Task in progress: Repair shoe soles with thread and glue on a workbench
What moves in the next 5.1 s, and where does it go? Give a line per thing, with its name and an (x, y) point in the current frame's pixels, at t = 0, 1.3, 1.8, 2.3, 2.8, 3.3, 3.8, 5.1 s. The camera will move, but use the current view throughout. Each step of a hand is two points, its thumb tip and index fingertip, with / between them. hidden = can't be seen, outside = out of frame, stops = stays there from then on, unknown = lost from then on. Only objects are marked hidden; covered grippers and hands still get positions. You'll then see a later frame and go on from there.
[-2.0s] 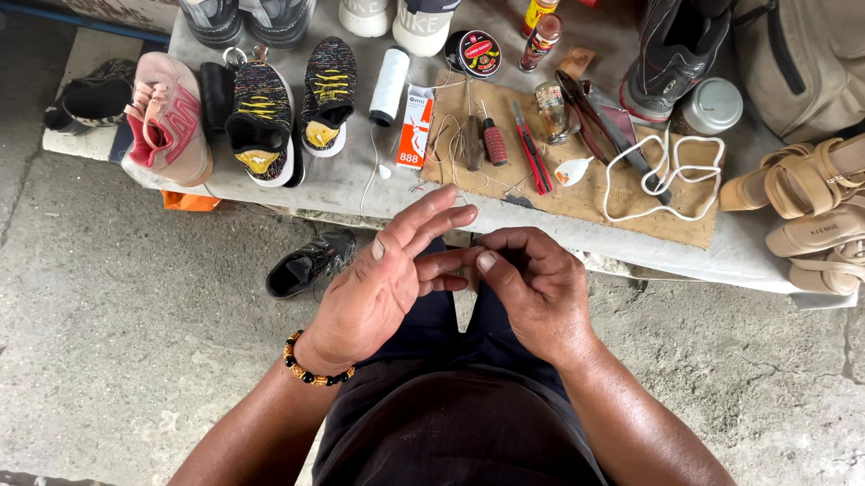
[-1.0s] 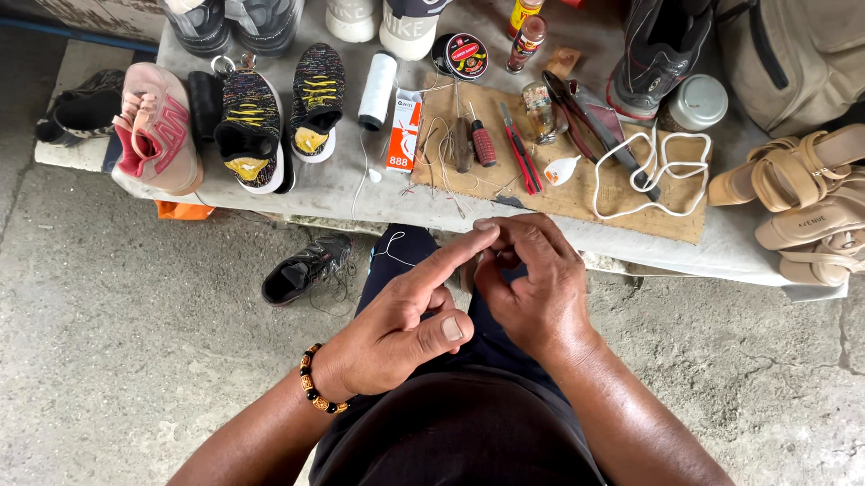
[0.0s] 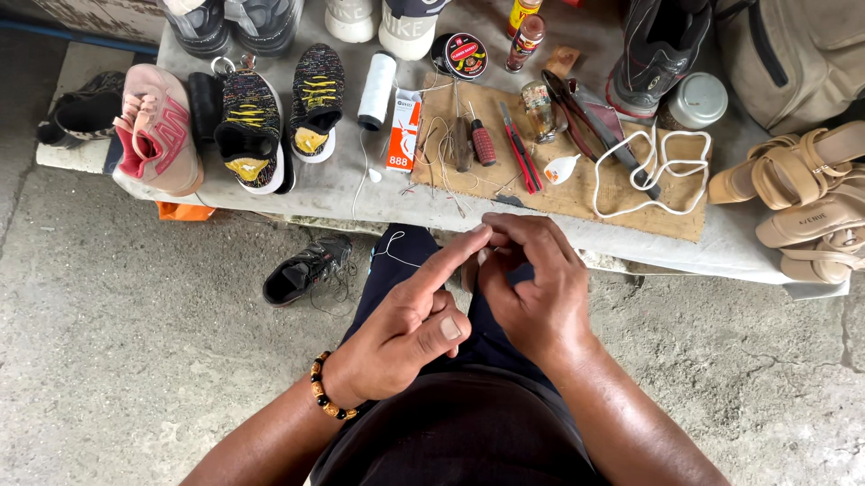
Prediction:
red utility knife: (519, 150) (506, 112) (519, 237) (509, 258) (503, 261) stops
left hand: (466, 321)/(483, 233) (366, 237)/(423, 185) (420, 292)/(449, 208) (419, 313)/(457, 214) (413, 303)/(446, 211) (426, 306)/(448, 212) (420, 297)/(448, 210) (408, 284)/(437, 209)
right hand: (502, 253)/(488, 220) (499, 139)/(526, 114) (518, 275)/(515, 250) (523, 288)/(505, 280) (508, 293)/(512, 256) (499, 295)/(498, 259) (508, 291)/(511, 254) (499, 289)/(505, 252)

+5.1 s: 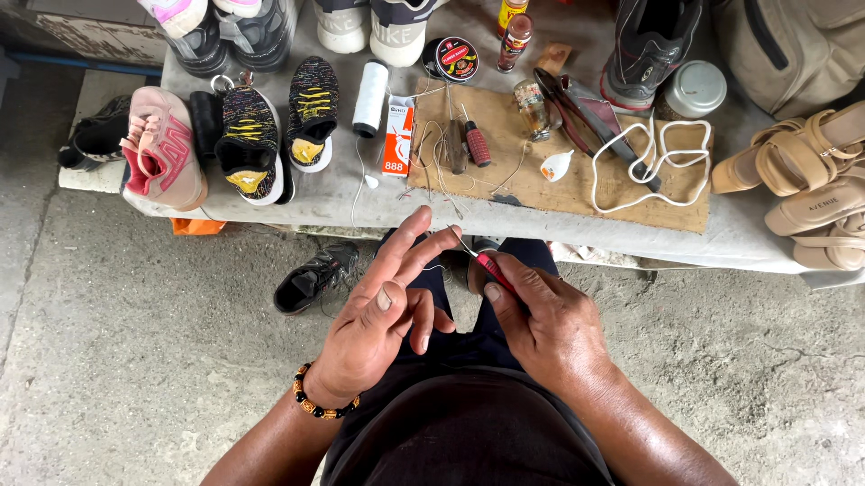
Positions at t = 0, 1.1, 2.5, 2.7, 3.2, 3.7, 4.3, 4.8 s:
red utility knife: (492, 269) (489, 271) (469, 281) (466, 285) (468, 282) (478, 276) (464, 284) (471, 280)
left hand: (391, 290)/(424, 215) (380, 282)/(422, 213) (428, 269)/(410, 209) (429, 271)/(412, 207) (425, 269)/(410, 210) (425, 270)/(411, 208) (420, 263)/(408, 212) (422, 263)/(409, 212)
right hand: (493, 291)/(498, 255) (491, 294)/(493, 256) (476, 303)/(474, 265) (471, 307)/(469, 270) (474, 304)/(472, 264) (483, 298)/(484, 259) (470, 307)/(468, 268) (475, 300)/(477, 264)

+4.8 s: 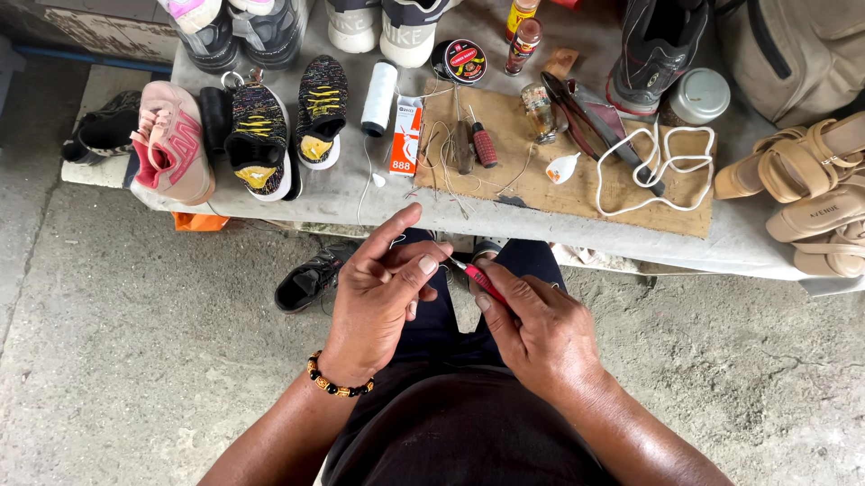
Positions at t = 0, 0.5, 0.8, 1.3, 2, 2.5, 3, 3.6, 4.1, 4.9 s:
left hand: (432, 259)/(419, 209) (429, 259)/(416, 211) (431, 259)/(416, 212) (432, 259)/(417, 214) (436, 261)/(418, 224) (431, 260)/(423, 221) (430, 261)/(419, 226) stops

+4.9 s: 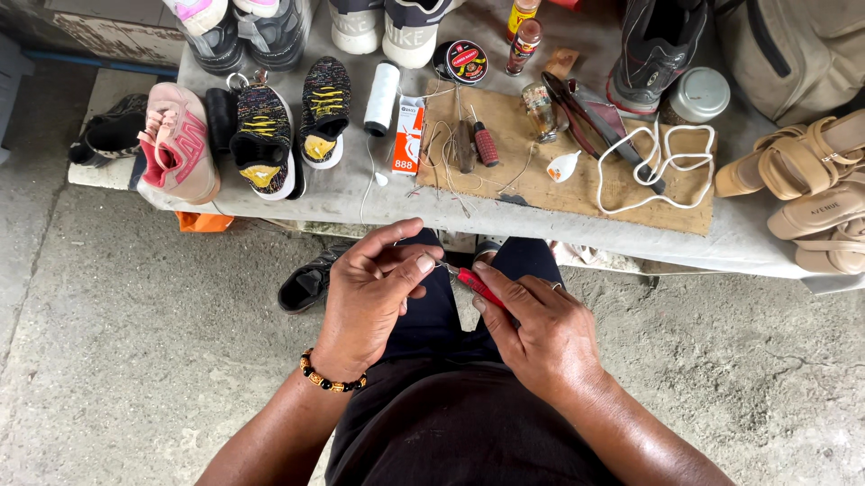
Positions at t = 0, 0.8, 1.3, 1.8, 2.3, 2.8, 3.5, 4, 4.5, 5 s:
red utility knife: (473, 281) (503, 311) (510, 297) (495, 281) (494, 280) (491, 282) stops
left hand: (430, 260)/(422, 226) (430, 293)/(430, 260) (443, 291)/(443, 239) (460, 267)/(452, 222) (460, 265)/(450, 228) (462, 267)/(451, 230) (459, 271)/(452, 230) (456, 273)/(448, 239) (455, 271)/(448, 235) (458, 272)/(450, 230)
right hand: (483, 302)/(481, 263) (500, 334)/(504, 296) (516, 332)/(514, 291) (506, 308)/(501, 271) (504, 306)/(508, 269) (503, 308)/(504, 271) stops

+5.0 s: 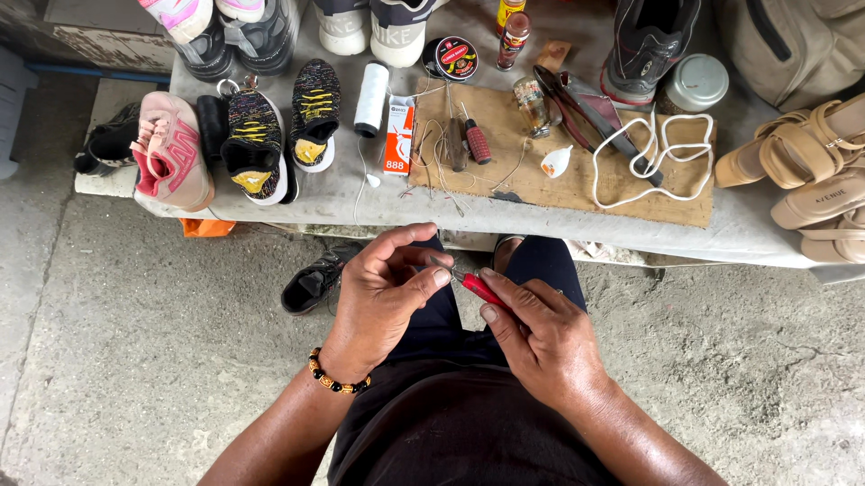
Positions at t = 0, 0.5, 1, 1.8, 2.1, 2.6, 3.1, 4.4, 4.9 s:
red utility knife: (476, 283) (476, 281) (494, 257) (512, 162) (504, 155) (503, 147) (510, 170) stops
black knit sneaker with yellow laces: (254, 146) (254, 146) (254, 146) (254, 146) (254, 146) (254, 146) (252, 136) (452, 319) (443, 322)
left hand: (446, 275)/(437, 232) (447, 275)/(434, 235) (433, 252)/(436, 234) (419, 234)/(425, 221) (419, 237)/(425, 225) (342, 214)/(337, 190) (276, 180)/(257, 165) (447, 323)/(451, 312) (471, 365)/(465, 369)
right hand: (489, 312)/(486, 273) (489, 307)/(491, 271) (505, 280)/(498, 254) (515, 188)/(514, 147) (504, 184)/(505, 153) (502, 195)/(503, 161) (522, 284)/(516, 267) (500, 292)/(485, 266) (527, 315)/(486, 296)

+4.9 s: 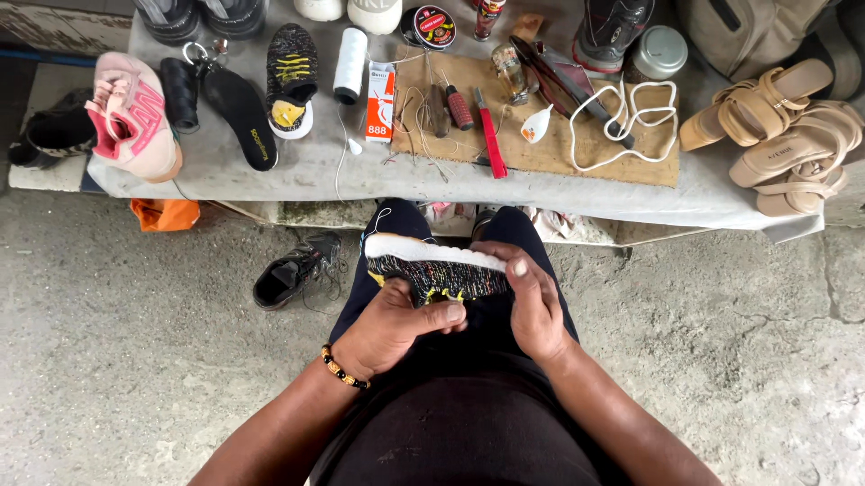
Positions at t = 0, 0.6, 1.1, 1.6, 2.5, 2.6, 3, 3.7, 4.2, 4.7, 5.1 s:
black knit sneaker with yellow laces: (437, 270) (461, 302) (474, 281) (461, 274) (444, 282) (444, 284) (450, 288) (462, 285) (454, 288) (450, 284) (457, 281)
black insole: (242, 117) (242, 117) (242, 117) (239, 98) (416, 229) (430, 243) (438, 263) (445, 270) (449, 275) (446, 271) hidden
left hand: (466, 312)/(460, 319) (491, 346)/(472, 307) (295, 175)/(284, 163) (274, 149)/(236, 135) (354, 265)/(363, 269) (367, 272)/(376, 278) (391, 309)/(414, 267) (442, 278)/(435, 291) (427, 305)/(440, 269) (424, 293)/(421, 297) (431, 294)/(451, 272)
right hand: (519, 258)/(476, 248) (504, 259)/(497, 273) (503, 249)/(510, 247) (465, 260)/(486, 232) (469, 269)/(458, 247) (468, 270)/(460, 244) (456, 280)/(453, 252) (459, 286)/(452, 262) (458, 292)/(452, 257) (452, 290)/(441, 259) (460, 287)/(449, 254)

